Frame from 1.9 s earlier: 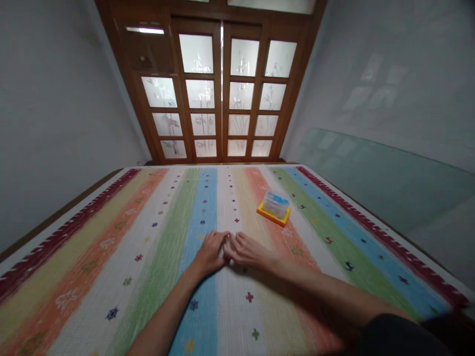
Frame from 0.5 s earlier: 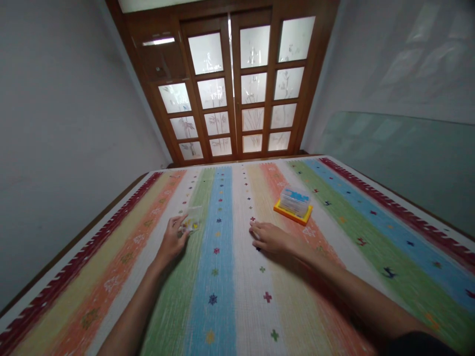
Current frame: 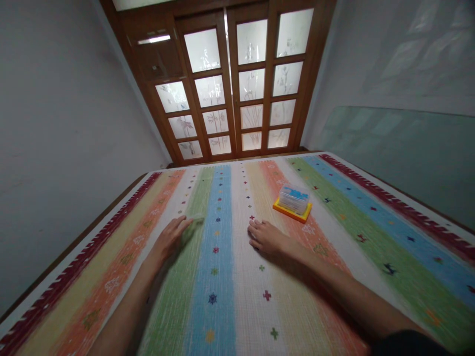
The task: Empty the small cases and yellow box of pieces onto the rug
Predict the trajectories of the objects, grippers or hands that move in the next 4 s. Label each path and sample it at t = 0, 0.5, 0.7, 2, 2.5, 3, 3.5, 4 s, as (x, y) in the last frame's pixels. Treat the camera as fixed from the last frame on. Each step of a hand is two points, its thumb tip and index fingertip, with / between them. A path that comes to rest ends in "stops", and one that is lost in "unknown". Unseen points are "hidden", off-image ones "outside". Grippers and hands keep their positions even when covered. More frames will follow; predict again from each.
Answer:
small clear plastic case: (193, 222) (185, 222) (155, 228) (141, 240) (139, 245) stops
clear hinged plastic case: (295, 194) (295, 194) (295, 194) (294, 194) (260, 221) (234, 259) stops
blue pieces: (297, 194) (297, 194) (297, 194) (296, 194) (264, 216) (235, 258) stops
left hand: (174, 233)/(192, 221) (171, 232)/(183, 224) (162, 234)/(155, 222) (157, 242)/(158, 240) (185, 252)/(182, 237) (231, 270)/(234, 250) (226, 265)/(232, 247) (233, 272)/(228, 242)
right hand: (251, 241)/(249, 235) (251, 241)/(249, 235) (250, 241)/(249, 235) (291, 201)/(290, 189) (263, 227)/(258, 216) (237, 267)/(229, 256) (235, 261)/(225, 257) (236, 258)/(226, 245)

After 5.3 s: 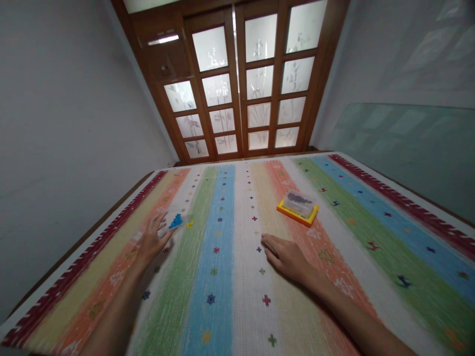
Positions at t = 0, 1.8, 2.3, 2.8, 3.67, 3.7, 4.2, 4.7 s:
clear hinged plastic case: (171, 218) (167, 213) (172, 217) (167, 219) (163, 221) (163, 222) (157, 222) (157, 222)
blue pieces: (176, 222) (189, 228) stops
left hand: (171, 229)/(168, 213) (172, 218)/(164, 212) (173, 223)/(168, 227) (167, 228)/(165, 228) (165, 231)/(163, 231) (165, 231)/(163, 231) (190, 226)/(186, 218) (197, 225)/(200, 222)
right hand: (268, 250)/(260, 244) (268, 251)/(261, 248) (268, 251)/(261, 249) (268, 251)/(262, 248) (268, 251)/(262, 249) (268, 251)/(261, 249) (305, 218)/(298, 208) (300, 211)/(297, 197)

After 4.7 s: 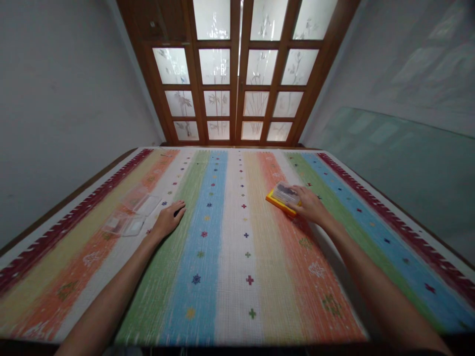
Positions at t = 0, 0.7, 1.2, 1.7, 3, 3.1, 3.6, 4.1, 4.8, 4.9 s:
clear hinged plastic case: (286, 194) (252, 233) (240, 233) (235, 233) (163, 201) (161, 201) (168, 199) (174, 204) (153, 185) (162, 177)
dark brown pieces: (286, 190) (249, 230) (241, 232) (235, 234) (164, 208) (162, 207) (166, 204) (175, 211) stops
left hand: (185, 210)/(187, 207) (196, 222)/(193, 202) (239, 244)/(244, 220) (237, 244)/(237, 219) (161, 214)/(157, 197) (161, 213)/(158, 196) (162, 214)/(167, 198) (164, 215)/(173, 204) (160, 196)/(153, 178) (166, 191)/(158, 178)
right hand: (287, 202)/(286, 189) (261, 247)/(251, 225) (243, 244)/(237, 228) (242, 240)/(233, 223) (243, 241)/(242, 239) (244, 241)/(242, 239) (244, 241)/(239, 239) stops

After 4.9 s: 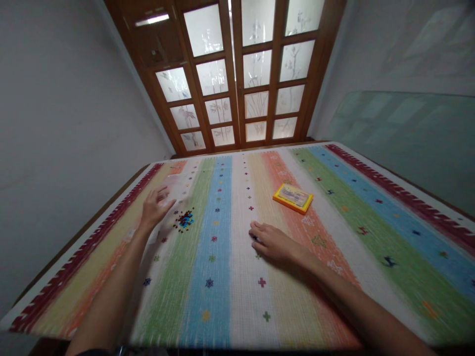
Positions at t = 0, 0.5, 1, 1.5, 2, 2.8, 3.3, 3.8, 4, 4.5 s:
clear hinged plastic case: (171, 188) (177, 193) stops
clear hinged plastic case: (294, 195) (294, 195) (294, 195) (294, 195) (294, 195) (282, 199) (236, 240) (235, 238) (235, 237) (235, 241)
left hand: (175, 200)/(168, 188) (183, 201)/(177, 202) (174, 205)/(173, 201) (201, 215)/(197, 207) (196, 212)/(194, 208) (196, 219)/(193, 207) (240, 250)/(239, 223) (231, 245)/(239, 226) (237, 251)/(238, 219) (228, 252)/(232, 225)
right hand: (254, 244)/(248, 238) (253, 243)/(250, 240) (253, 242)/(250, 239) (253, 241)/(251, 238) (257, 245)/(250, 237) (280, 202)/(279, 191) (244, 252)/(237, 234) (238, 248)/(229, 239) (239, 244)/(231, 230) (239, 211)/(234, 206)

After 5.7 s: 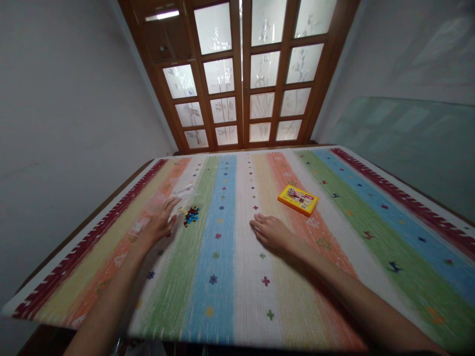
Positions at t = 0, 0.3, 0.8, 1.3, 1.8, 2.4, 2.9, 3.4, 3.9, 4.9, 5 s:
clear hinged plastic case: (177, 208) (179, 208) (184, 206) (205, 197) (218, 192) (213, 189) (208, 190) stops
yellow box: (298, 200) (298, 200) (298, 200) (298, 200) (298, 200) (288, 202) (260, 228) (257, 232) (262, 234) (259, 246) (251, 244)
green pieces: hidden hidden hidden hidden hidden hidden hidden hidden hidden (262, 252) (253, 247)
left hand: (175, 214)/(181, 200) (174, 216)/(185, 203) (174, 216)/(185, 205) (202, 209)/(198, 193) (212, 198)/(213, 199) (202, 196)/(204, 197) (205, 199)/(209, 192) (261, 251)/(265, 217) (260, 248)/(261, 214) (246, 266)/(246, 214) (237, 262)/(234, 211)
right hand: (256, 230)/(254, 230) (256, 230)/(254, 230) (256, 230)/(254, 229) (256, 231)/(253, 229) (278, 216)/(272, 212) (288, 213)/(284, 200) (267, 246)/(260, 227) (263, 245)/(257, 226) (262, 244)/(258, 225) (271, 193)/(261, 199) (273, 192)/(261, 198)

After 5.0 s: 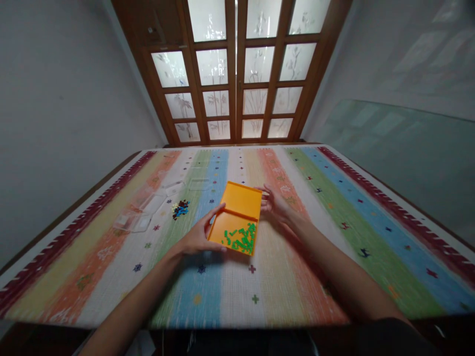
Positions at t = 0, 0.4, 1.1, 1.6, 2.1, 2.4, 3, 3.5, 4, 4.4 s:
yellow box: (235, 225) (171, 202) (161, 194) (162, 193) (165, 193) (163, 192) (167, 192) (170, 193) (169, 191) (182, 196)
green pieces: (241, 238) (182, 210) (168, 204) (169, 204) (177, 209) (177, 209) (178, 210) (178, 210) (178, 210) hidden
left hand: (225, 251)/(224, 204) (174, 221)/(154, 190) (163, 211)/(150, 185) (161, 211)/(154, 187) (163, 210)/(157, 188) (157, 211)/(155, 189) (158, 211)/(161, 191) (158, 212)/(170, 195) (156, 212)/(167, 194) (184, 219)/(170, 187)
right hand: (262, 186)/(250, 191) (263, 222)/(257, 217) (263, 223)/(256, 216) (262, 223)/(256, 216) (263, 222)/(257, 216) (263, 223)/(257, 216) (263, 222)/(257, 216) (263, 223)/(257, 216) (263, 223)/(256, 216) (254, 225)/(247, 216)

